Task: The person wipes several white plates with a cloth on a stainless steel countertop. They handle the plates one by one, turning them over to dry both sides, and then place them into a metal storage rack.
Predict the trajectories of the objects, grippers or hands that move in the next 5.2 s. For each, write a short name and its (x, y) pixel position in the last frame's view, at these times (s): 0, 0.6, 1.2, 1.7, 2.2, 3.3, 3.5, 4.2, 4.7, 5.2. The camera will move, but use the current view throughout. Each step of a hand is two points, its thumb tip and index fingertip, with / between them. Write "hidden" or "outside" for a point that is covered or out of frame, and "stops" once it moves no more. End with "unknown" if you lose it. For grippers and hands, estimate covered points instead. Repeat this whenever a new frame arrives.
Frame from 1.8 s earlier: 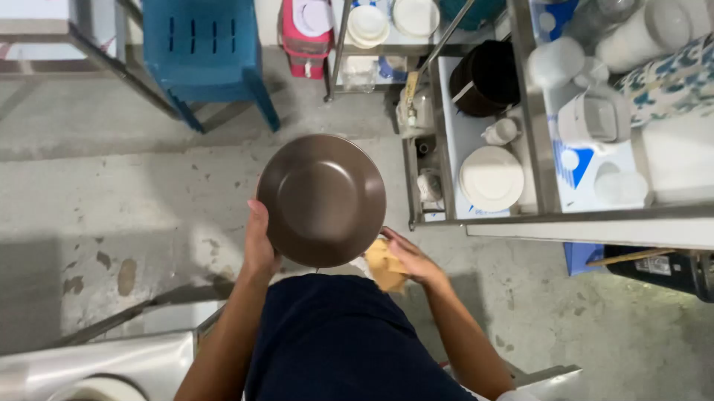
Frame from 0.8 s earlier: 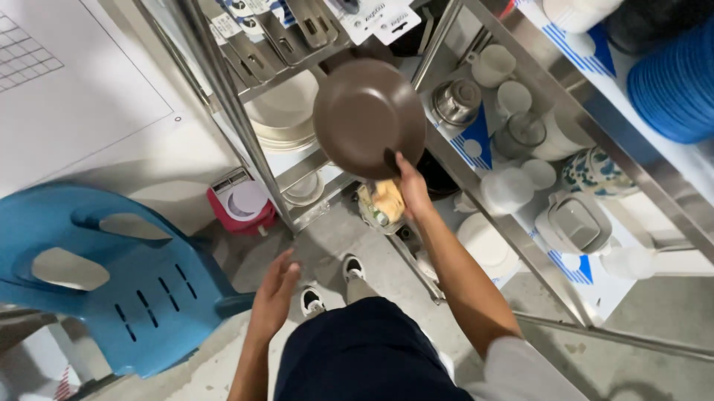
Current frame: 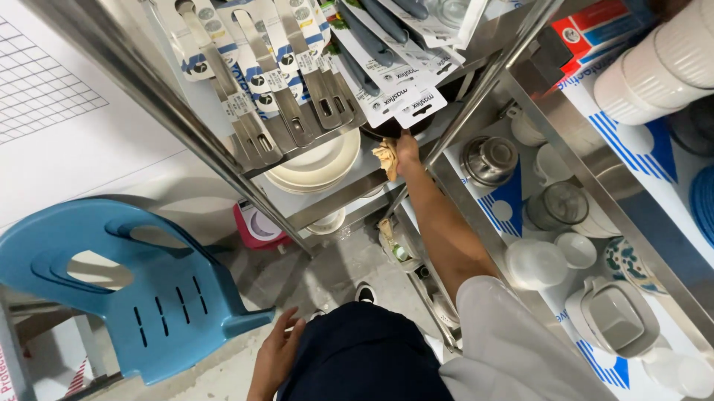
brown plate: (393, 125) (410, 122) (396, 104) (375, 77) hidden hidden hidden hidden hidden hidden
yellow cloth: (386, 157) (387, 150) (388, 162) (422, 175) outside outside outside outside outside outside
left hand: (301, 324)/(296, 309) (293, 310)/(280, 291) (281, 305)/(275, 290) (357, 223)/(348, 177) (570, 328)/(601, 275) outside outside outside outside outside
right hand: (403, 128)/(393, 127) (402, 124)/(392, 128) (395, 136)/(393, 139) (407, 178)/(424, 165) (694, 375)/outside outside outside outside unknown

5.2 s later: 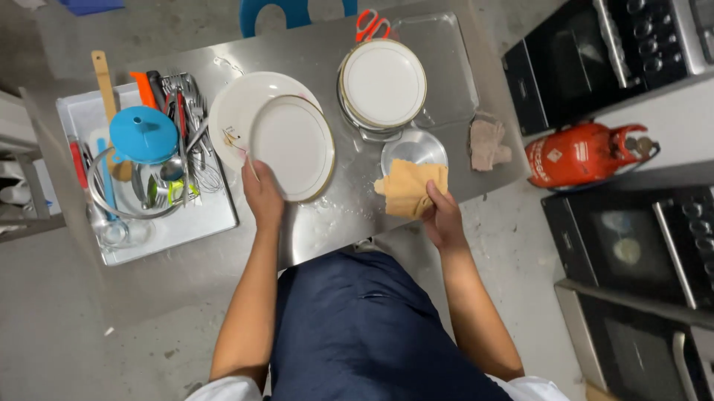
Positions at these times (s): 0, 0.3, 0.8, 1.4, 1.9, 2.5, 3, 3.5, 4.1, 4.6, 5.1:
yellow cloth: (411, 187) (406, 166) (369, 200) (354, 147) (316, 171) (287, 204) (270, 208) (301, 185) (275, 187) (293, 178) (301, 174)
white gold-rimmed plate: (291, 148) (377, 154) (419, 158) (411, 191) (357, 235) (308, 265) (300, 264) (270, 287) (273, 277) (241, 266) (301, 259)
left hand: (257, 162)/(258, 149) (326, 195)/(319, 171) (315, 191)/(300, 172) (299, 191)/(307, 163) (295, 204)/(305, 177) (268, 225)/(265, 197) (245, 240)/(249, 215) (226, 259)/(231, 226) (229, 251)/(224, 227) (201, 264)/(197, 241) (292, 241)/(306, 230)
right hand: (434, 183)/(421, 173) (425, 170)/(408, 158) (375, 225)/(362, 204) (350, 184)/(342, 149) (321, 186)/(299, 171) (293, 211)/(286, 202) (276, 236)/(256, 213) (291, 213)/(285, 188) (282, 222)/(262, 196) (306, 205)/(298, 170) (308, 142)/(292, 165)

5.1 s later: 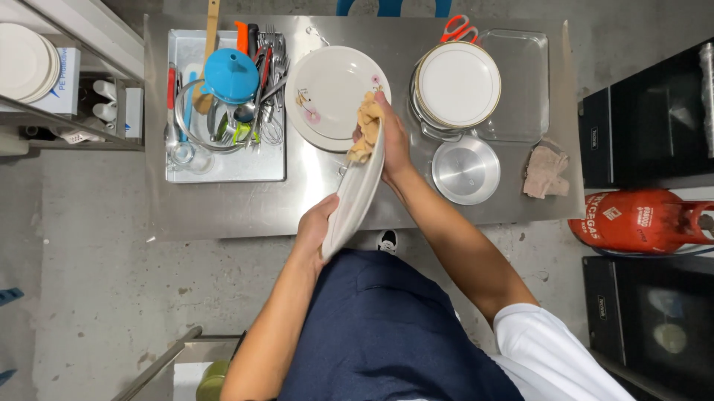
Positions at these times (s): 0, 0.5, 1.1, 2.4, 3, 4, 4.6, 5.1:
yellow cloth: (366, 127) (335, 104) (353, 108) (387, 120) (383, 176) (374, 137) stops
white gold-rimmed plate: (357, 187) (323, 164) (340, 158) (340, 165) (338, 163) (357, 180) (352, 177) (330, 165)
left hand: (333, 196)/(347, 191) (263, 186)/(305, 163) (267, 173)/(313, 146) (266, 179)/(308, 161) (298, 168)/(308, 153) (305, 180)/(318, 167) (301, 177)/(314, 165) (265, 180)/(280, 157)
right hand: (384, 97)/(360, 117) (341, 121)/(334, 100) (325, 152)/(334, 97) (392, 120)/(392, 110) (413, 147)/(388, 144) (356, 180)/(375, 131) (359, 177)/(372, 133) (371, 180)/(380, 141)

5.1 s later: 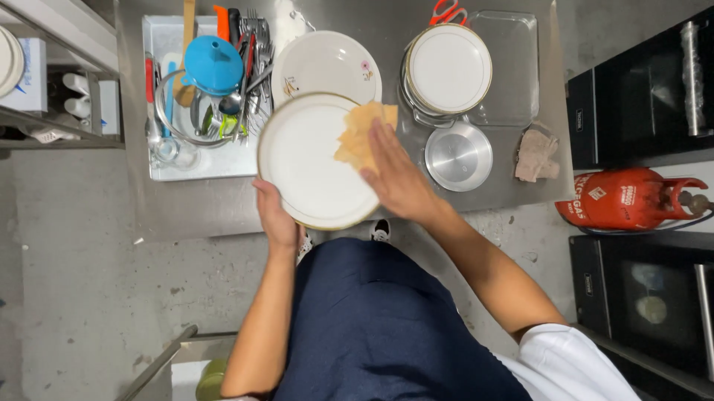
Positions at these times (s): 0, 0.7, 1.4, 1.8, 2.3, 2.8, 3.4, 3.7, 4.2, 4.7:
yellow cloth: (364, 135) (394, 129) (360, 152) (402, 150) (422, 180) (463, 201) (407, 216) (498, 180) (543, 102) (530, 101)
white gold-rimmed plate: (321, 162) (347, 161) (313, 140) (349, 172) (304, 206) (286, 210) (361, 173) (463, 122) (543, 47) (529, 47)
left hand: (253, 180)/(268, 154) (293, 193)/(331, 176) (255, 180)/(296, 150) (292, 183)/(320, 183) (275, 226)/(271, 206) (259, 231)/(256, 208) (326, 188)/(326, 163) (304, 158)/(317, 146) (386, 154)/(383, 154) (432, 120)/(431, 122)
right hand: (363, 175)/(372, 134) (399, 118)/(376, 121) (352, 177)/(358, 143) (419, 132)/(403, 146) (454, 156)/(427, 159) (474, 204)/(462, 190) (404, 194)/(401, 186) (506, 156)/(504, 154) (561, 78)/(562, 74) (543, 78)/(539, 76)

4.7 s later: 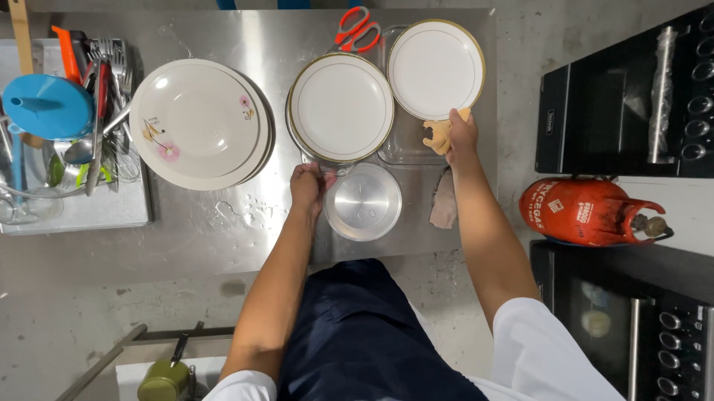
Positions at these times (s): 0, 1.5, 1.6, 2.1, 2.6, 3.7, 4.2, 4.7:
yellow cloth: (442, 133) (404, 200) (387, 190) (115, 258) (84, 271) (107, 206) (164, 206) (180, 164)
white gold-rimmed plate: (436, 70) (413, 73) stops
white gold-rimmed plate: (341, 107) (258, 141) (239, 161) (84, 196) (98, 225) (148, 246) (135, 242) (149, 223)
left hand: (317, 162)/(317, 164) (218, 154)/(213, 147) (187, 173)/(196, 151) (32, 242)/(76, 204) (12, 251)/(88, 219) (67, 248)/(94, 208) (38, 253)/(86, 217) (76, 274)/(135, 237)
right hand: (454, 108)/(454, 102) (425, 192)/(409, 179) (399, 192)/(393, 171) (141, 294)/(113, 266) (114, 306)/(87, 290) (126, 231)/(105, 217) (165, 207)/(153, 178) (171, 146)/(168, 135)

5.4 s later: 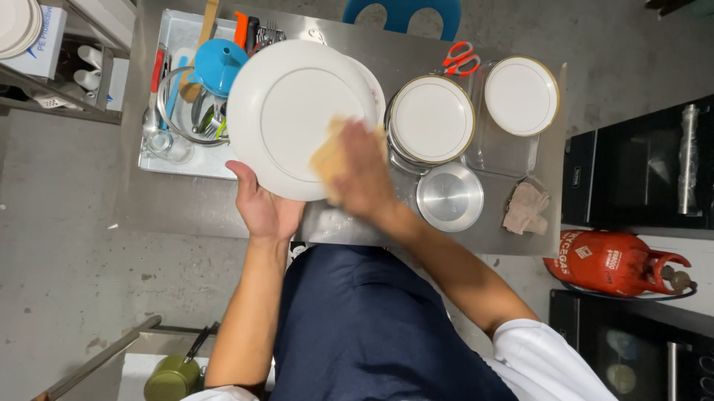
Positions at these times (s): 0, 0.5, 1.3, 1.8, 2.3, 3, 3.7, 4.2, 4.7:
yellow cloth: (340, 156) (330, 126) (400, 120) (349, 185) (326, 177) (392, 188) (542, 125) (537, 123) (571, 193)
white gold-rimmed plate: (301, 120) (346, 162) (332, 136) (324, 151) (349, 164) (362, 145) (556, 92) (558, 78) (553, 72)
left hand: (226, 160)/(274, 122) (295, 170)/(324, 159) (256, 168)/(300, 144) (266, 163)/(295, 140) (282, 170)/(312, 152) (294, 133)/(322, 130) (389, 165)/(389, 167) (419, 145)/(398, 145) (404, 117)/(389, 115)
right hand: (335, 176)/(346, 133) (292, 152)/(278, 125) (417, 83)/(398, 82) (346, 216)/(347, 195) (322, 217)/(311, 180) (382, 221)/(371, 194) (537, 132)/(534, 117) (540, 127)/(543, 112) (612, 196)/(585, 176)

